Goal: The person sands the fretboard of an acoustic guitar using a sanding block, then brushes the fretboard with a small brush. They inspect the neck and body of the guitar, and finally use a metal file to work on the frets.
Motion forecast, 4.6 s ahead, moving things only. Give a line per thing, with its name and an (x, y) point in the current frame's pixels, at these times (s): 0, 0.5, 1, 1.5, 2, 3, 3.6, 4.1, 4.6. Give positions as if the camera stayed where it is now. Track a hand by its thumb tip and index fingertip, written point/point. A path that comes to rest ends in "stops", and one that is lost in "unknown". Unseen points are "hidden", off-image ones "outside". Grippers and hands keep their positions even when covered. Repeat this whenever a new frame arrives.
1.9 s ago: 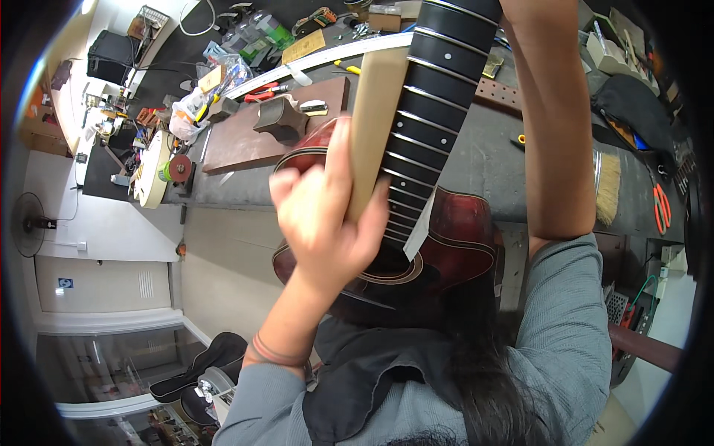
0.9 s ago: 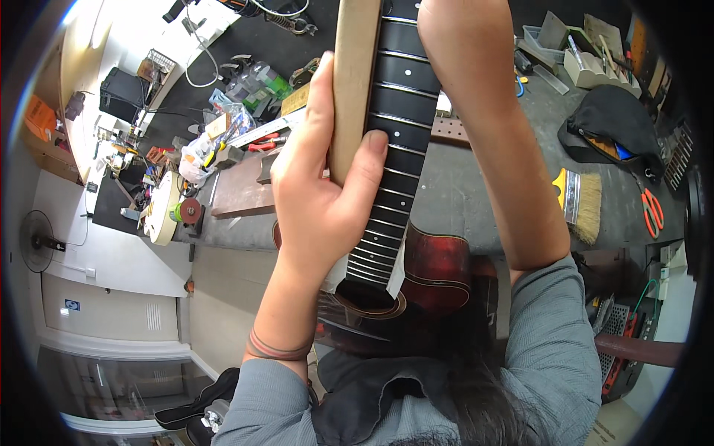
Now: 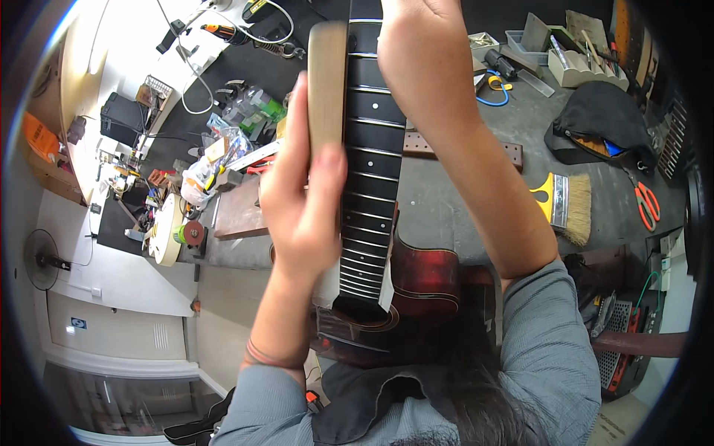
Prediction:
wooden sanding block: (327, 103) (336, 25) (336, 43) (327, 150) (322, 150) (338, 9) outside (326, 14) outside
left hand: (332, 140)/(307, 82) (341, 61)/(315, 13) (336, 77)/(318, 32) (331, 189)/(301, 125) (328, 201)/(296, 139) (336, 58)/(310, 11) (366, 14)/outside (355, 34)/outside outside

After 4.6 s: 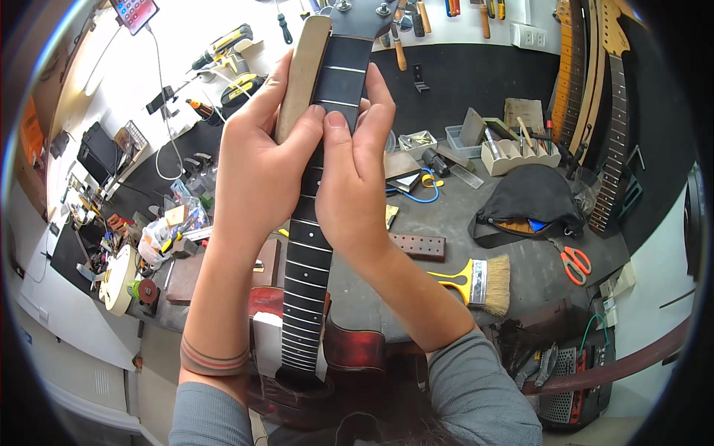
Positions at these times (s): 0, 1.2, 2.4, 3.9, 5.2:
wooden sanding block: (301, 78) (295, 111) (276, 238) (303, 91) (170, 327)
left hand: (312, 118)/(288, 70) (306, 147)/(283, 89) (285, 266)/(257, 204) (329, 116)/(315, 66) (163, 326)/(168, 306)
right hand: (333, 115)/(360, 68) (339, 112)/(370, 65) (338, 115)/(367, 66) (344, 111)/(370, 66) (381, 95)/(357, 102)

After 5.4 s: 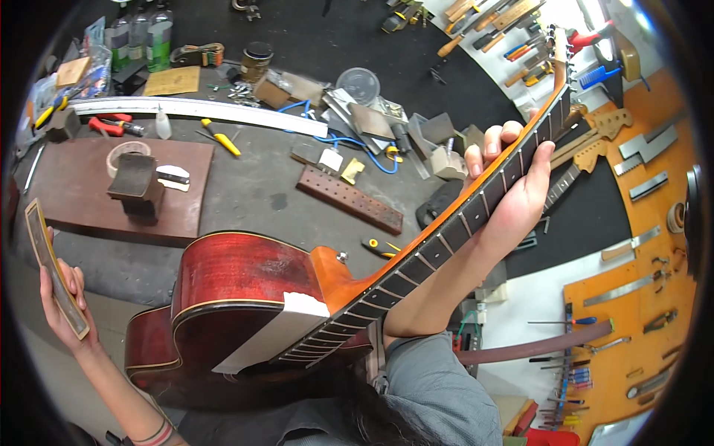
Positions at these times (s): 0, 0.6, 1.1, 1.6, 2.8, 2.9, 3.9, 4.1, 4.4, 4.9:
red acoustic guitar: (296, 318) (295, 320) (297, 322) (297, 320) (299, 320) (298, 320) (298, 353) (310, 359) (327, 363) (343, 363)
wooden sanding block: (54, 271) (81, 263) (75, 265) (75, 267) (75, 269) (74, 268) (232, 263) (253, 257) (237, 275) (227, 292)
left hand: (46, 268)/(50, 230) (72, 255)/(76, 227) (68, 254)/(73, 226) (67, 255)/(72, 228) (68, 255)/(72, 228) (68, 255)/(72, 228) (264, 328)/(241, 277) (284, 314)/(290, 262) (277, 325)/(287, 277) (281, 327)/(298, 283)
right hand: (553, 148)/(531, 109) (566, 163)/(539, 115) (570, 169)/(543, 119) (570, 169)/(544, 120) (572, 171)/(546, 122) (573, 169)/(546, 119) (431, 228)/(423, 185) (415, 239)/(430, 189) (414, 244)/(437, 192) (406, 249)/(443, 199)

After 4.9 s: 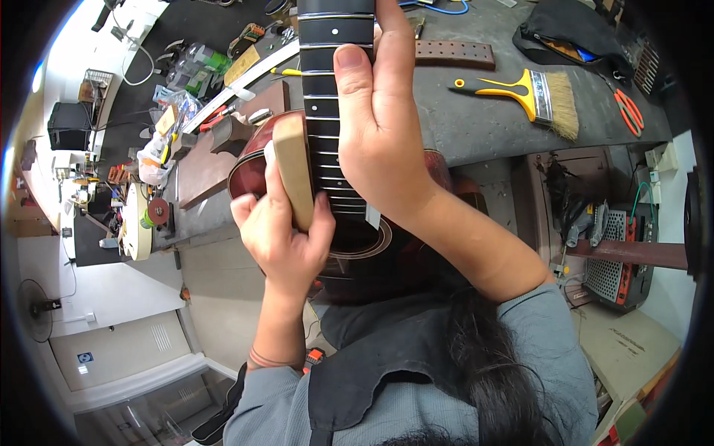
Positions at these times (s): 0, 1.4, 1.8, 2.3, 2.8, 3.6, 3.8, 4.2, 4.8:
red acoustic guitar: (338, 201) (340, 192) (340, 210) (253, 354) (235, 374) (237, 349) (238, 347) (240, 347) (242, 342)
wooden sanding block: (293, 169) hidden (172, 209) (226, 204) stops
right hand: (351, 53)/outside (350, 55)/(357, 17) (379, 29)/(345, 50) (40, 256)/(86, 206) (155, 365)/(138, 334) (309, 303)/(311, 211) (324, 290)/(319, 223) (334, 289)/(326, 231) (332, 282)/(327, 227)

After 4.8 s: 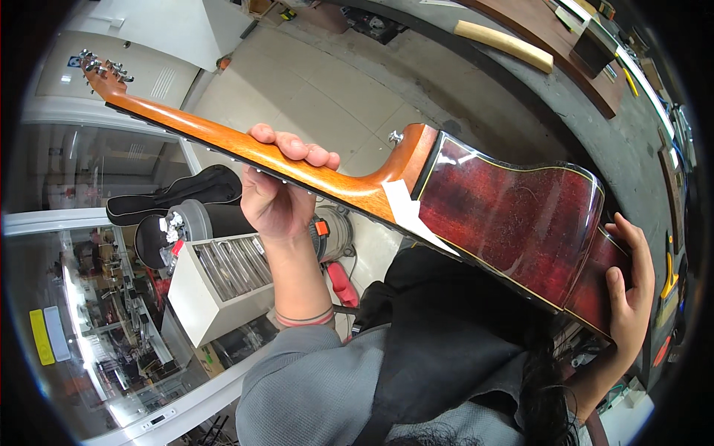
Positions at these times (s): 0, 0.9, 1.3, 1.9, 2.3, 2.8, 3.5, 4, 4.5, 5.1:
red acoustic guitar: (455, 205) (451, 179) (448, 174) (451, 165) (456, 174) (454, 189) (445, 186) (458, 181) (472, 178) (488, 169)
left hand: (247, 184)/(258, 132) (285, 149)/(300, 117) (295, 146)/(311, 116) (297, 137)/(316, 110) (308, 139)/(329, 110) (317, 142)/(342, 118) (321, 148)/(339, 124) (332, 144)/(348, 121) (341, 138)/(358, 116) (357, 130)/(373, 108)
right hand: (611, 270)/(620, 220) (604, 247)/(611, 203) (603, 237)/(608, 196) (606, 227)/(608, 186) (606, 232)/(610, 195) (607, 236)/(608, 208) (605, 229)/(603, 201) (613, 224)/(610, 198) (621, 220)/(617, 195) (629, 217)/(626, 193)

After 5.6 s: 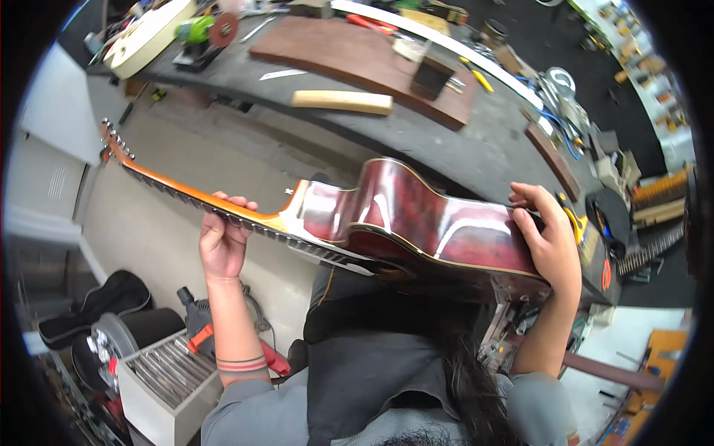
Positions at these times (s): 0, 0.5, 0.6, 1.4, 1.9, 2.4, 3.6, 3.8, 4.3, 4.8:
red acoustic guitar: (340, 232) (359, 223) (352, 225) (346, 221) (353, 269) (356, 250) (349, 224) (345, 235) (342, 232) (341, 225)
yellow-handled paintbrush: (577, 225) (576, 230) (573, 226) (572, 69) (299, 144) (223, 244) (297, 300) (220, 235) (323, 296) (125, 155)
left hand: (207, 217)/(221, 195) (227, 186)/(242, 171) (223, 187)/(239, 172) (223, 183)/(244, 172) (233, 186)/(203, 169) (295, 253)/(244, 202) (309, 298)/(303, 273) (229, 231)/(222, 206) (329, 293)/(346, 282) (136, 151)/(115, 129)
right hand: (518, 214)/(518, 189) (579, 242)/(586, 224) (574, 243)/(583, 224) (546, 72)/(569, 17) (328, 152)/(294, 139) (318, 162)/(298, 127) (354, 168)/(342, 167) (357, 171)/(344, 171) (362, 171)/(350, 173) (367, 173)/(354, 172)

